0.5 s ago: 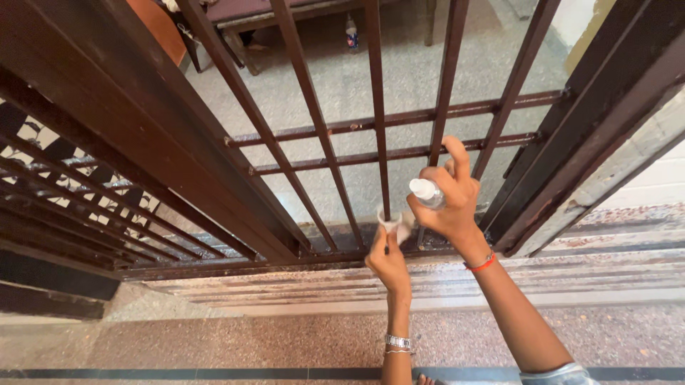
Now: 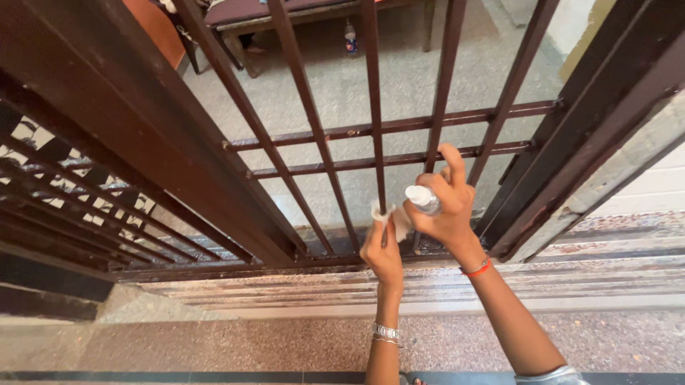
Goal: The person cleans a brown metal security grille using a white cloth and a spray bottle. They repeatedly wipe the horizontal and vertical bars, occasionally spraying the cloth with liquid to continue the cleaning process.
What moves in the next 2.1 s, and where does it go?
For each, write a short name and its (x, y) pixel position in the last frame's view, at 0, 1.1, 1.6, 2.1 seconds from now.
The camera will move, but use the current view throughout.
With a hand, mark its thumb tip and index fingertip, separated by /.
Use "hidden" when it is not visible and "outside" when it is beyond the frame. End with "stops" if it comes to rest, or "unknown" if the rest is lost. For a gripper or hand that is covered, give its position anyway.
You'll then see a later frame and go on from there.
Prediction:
white cloth: (389, 217) (385, 200) (398, 243) (386, 186)
left hand: (388, 221)/(380, 211) (385, 206)/(373, 197) (389, 239)/(380, 229) (388, 194)/(373, 183)

